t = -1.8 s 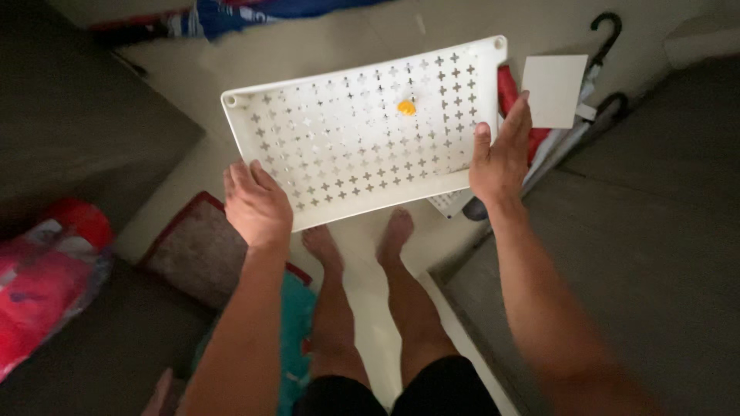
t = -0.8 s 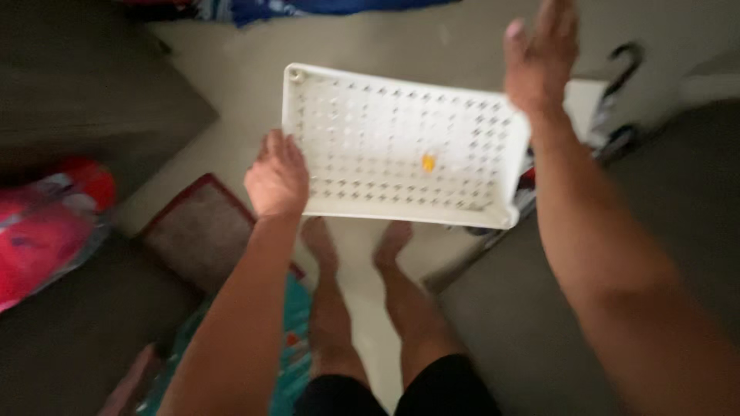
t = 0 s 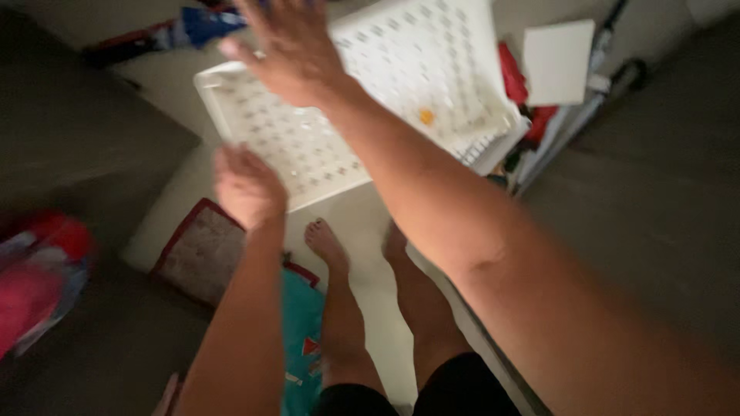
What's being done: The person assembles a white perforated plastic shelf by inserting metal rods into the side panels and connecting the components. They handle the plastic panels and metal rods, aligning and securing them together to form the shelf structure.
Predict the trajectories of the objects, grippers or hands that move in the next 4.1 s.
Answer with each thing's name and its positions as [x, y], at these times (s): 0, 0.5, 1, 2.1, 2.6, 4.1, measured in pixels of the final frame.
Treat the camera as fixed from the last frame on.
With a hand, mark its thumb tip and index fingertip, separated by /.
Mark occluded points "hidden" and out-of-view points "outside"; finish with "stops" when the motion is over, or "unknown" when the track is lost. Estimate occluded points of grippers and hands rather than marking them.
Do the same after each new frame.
white perforated shelf rack: [364, 102] [292, 76] [296, 94] stops
left hand: [239, 148]/[223, 150] [388, 137]/[374, 115] [413, 210]/[391, 204] [444, 178]/[426, 167] [424, 211]/[430, 207] [241, 263]/[239, 266]
right hand: [227, 44]/outside [501, 172]/[503, 168] [473, 163]/[493, 162] [490, 174]/[486, 177] [421, 243]/[413, 238] [439, 307]/[428, 280]

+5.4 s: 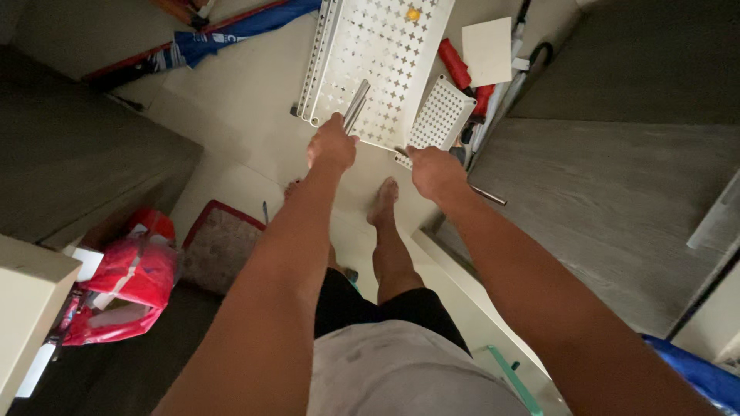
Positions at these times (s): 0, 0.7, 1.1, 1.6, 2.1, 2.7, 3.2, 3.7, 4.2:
white perforated shelf rack: [379, 64] [377, 68] [379, 68] [365, 55] [365, 55] [365, 55] [373, 44] [380, 45] [377, 36]
metal rod: [451, 177] [437, 157] [433, 156] [428, 148] stops
metal rod: hidden hidden hidden hidden [361, 134] [356, 134] [351, 123] [351, 121] hidden
left hand: [354, 139]/[340, 126] [358, 135]/[341, 121] [362, 133]/[342, 119] [331, 136]/[335, 140] [302, 121]/[299, 128] [315, 115]/[317, 122] [321, 117]/[323, 127] [318, 120]/[323, 131] [278, 57]/[306, 62]
right hand: [421, 165]/[412, 152] [403, 155]/[404, 157] [402, 156]/[402, 158] [351, 152]/[347, 142] [372, 152]/[359, 125] [355, 147]/[342, 123] [328, 147]/[329, 134] [329, 142]/[328, 130] [303, 114]/[297, 92]

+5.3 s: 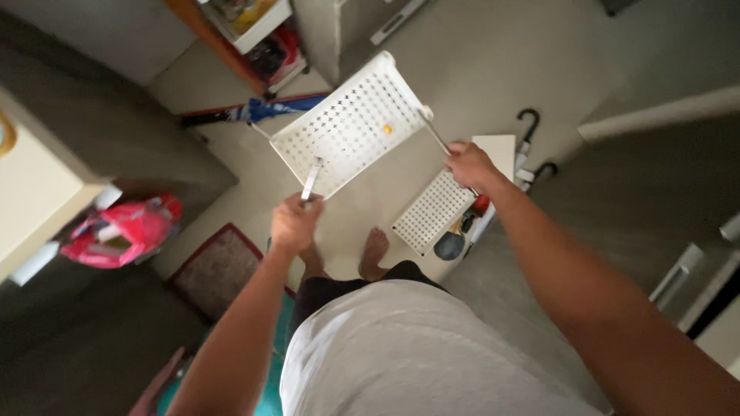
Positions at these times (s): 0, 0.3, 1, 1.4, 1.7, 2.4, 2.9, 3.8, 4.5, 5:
white perforated shelf rack: [350, 125] [328, 161] [304, 185] [307, 177] [318, 177] [321, 171] [324, 182] stops
metal rod: [303, 208] [248, 225] [222, 202] stops
metal rod: [445, 147] [424, 166] [412, 190] [417, 185] [422, 178] [417, 158] [420, 165] stops
metal rod: [310, 185] [250, 207] [215, 235] [344, 186] [352, 177] [371, 172] [376, 181] [418, 211] [409, 220] [416, 244]
left hand: [323, 199]/[317, 196] [257, 210]/[254, 217] [247, 204]/[243, 189] [356, 183]/[362, 164] [361, 176]/[372, 155] [369, 173]/[369, 162] [382, 170]/[398, 183] [372, 180]/[382, 178] [378, 173]/[377, 165] [390, 217]/[394, 219]
right hand: [445, 157]/[442, 157] [430, 174]/[429, 161] [427, 197]/[420, 193] [431, 196]/[425, 187] [435, 189]/[437, 193] [410, 160]/[411, 158] [399, 211]/[401, 210] [444, 239]/[447, 226] [438, 252]/[425, 235] [440, 254]/[421, 246]

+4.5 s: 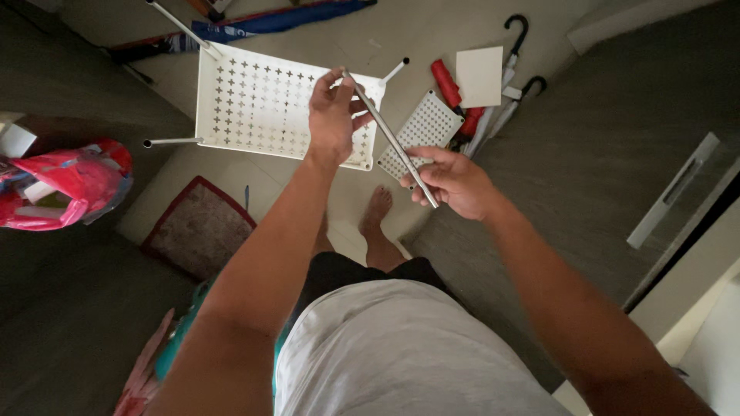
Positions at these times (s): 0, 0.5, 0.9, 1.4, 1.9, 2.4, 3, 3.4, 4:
white perforated shelf rack: [283, 106] [283, 106] [283, 106] [287, 105] [288, 95] [285, 89] [265, 77] [280, 53] [297, 53]
white perforated tray with black corner caps: [421, 136] [421, 136] [421, 136] [421, 136] [421, 136] [421, 136] [421, 136] [421, 136] [450, 135]
metal rod: [391, 139] [401, 168] [405, 188] [399, 185] [390, 171] [389, 166] [403, 76] [201, 41] [201, 41]
left hand: [347, 83]/[346, 73] [368, 141]/[373, 143] [380, 182]/[383, 176] [360, 172]/[359, 168] [361, 166]/[361, 169] [363, 172]/[369, 161] [370, 112]/[367, 108] [370, 32]/[356, 43] [351, 48]/[336, 57]
right hand: [426, 173]/[411, 155] [430, 174]/[406, 167] [415, 197]/[408, 180] [416, 210]/[408, 189] [384, 183]/[387, 186] [381, 175]/[384, 179] [402, 73]/[408, 74] [457, 139]/[456, 141] [447, 166]/[448, 170]

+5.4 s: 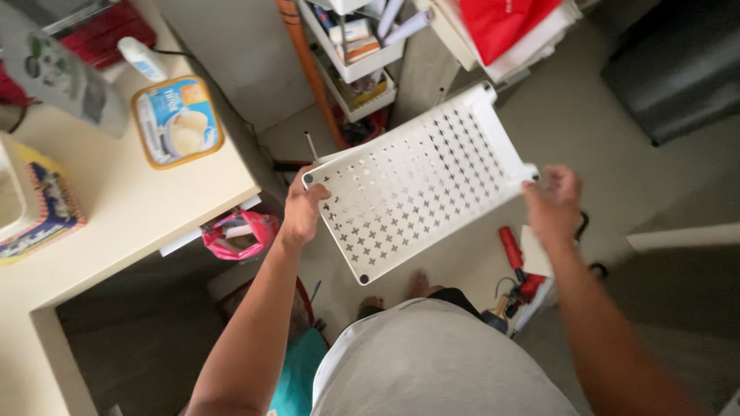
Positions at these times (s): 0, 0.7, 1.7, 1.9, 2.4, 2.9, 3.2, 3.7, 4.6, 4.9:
white perforated tray with black corner caps: [419, 185] [430, 165] [392, 125] [394, 127] [399, 130] [394, 130] [392, 135] [380, 150] [502, 189] [523, 220]
left hand: [324, 192]/[326, 170] [310, 156]/[324, 157] [308, 125]/[314, 144] [308, 127]/[314, 146] [314, 127]/[313, 147] [309, 130]/[313, 146] [314, 133]/[317, 151] [348, 150]/[344, 161] [429, 181]/[428, 192] [438, 184]/[433, 198]
right hand: [523, 185]/[540, 173] [505, 145]/[492, 153] [489, 134]/[482, 144] [487, 132]/[481, 143] [485, 134]/[477, 145] [484, 132]/[478, 144] [485, 138]/[492, 144] [506, 182]/[511, 196] [602, 247]/[608, 255] [588, 246]/[591, 249]

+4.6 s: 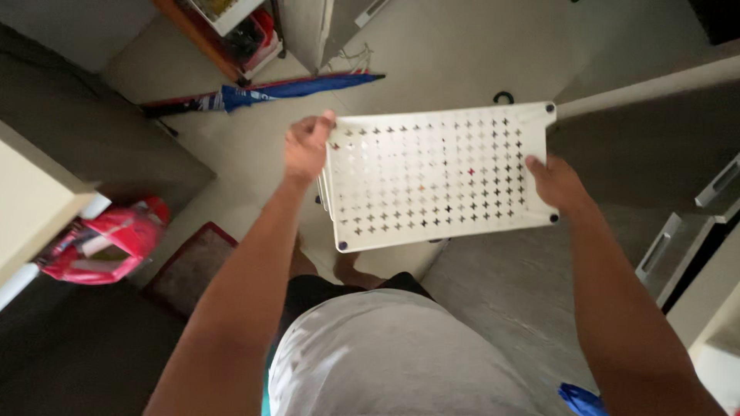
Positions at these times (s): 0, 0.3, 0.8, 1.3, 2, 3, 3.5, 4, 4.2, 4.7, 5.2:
white perforated shelf rack: [376, 183] [376, 183] [376, 183] [376, 183] [376, 183] [344, 200] stops
white perforated tray with black corner caps: [442, 177] [438, 177] [449, 166] [457, 153] [427, 177] [476, 156] [459, 147] [457, 169] [454, 173] [450, 172] [449, 176]
left hand: [331, 115]/[333, 127] [343, 118]/[341, 134] [343, 126]/[339, 141] [370, 153]/[333, 144] [374, 167]/[354, 150] [367, 155]/[372, 151] [368, 154]/[373, 150] [365, 152]/[372, 149] [368, 154]/[372, 145] [371, 156]/[379, 145] [374, 154]/[381, 146]
right hand: [528, 157]/[531, 162] [513, 156]/[514, 156] [531, 131]/[530, 133] [527, 120]/[532, 120] [393, 143]/[374, 138] [409, 130]/[395, 134] [399, 135]/[382, 142] [398, 139]/[386, 144] [399, 142]/[384, 145] [399, 139]/[381, 142] [393, 148]/[383, 149]

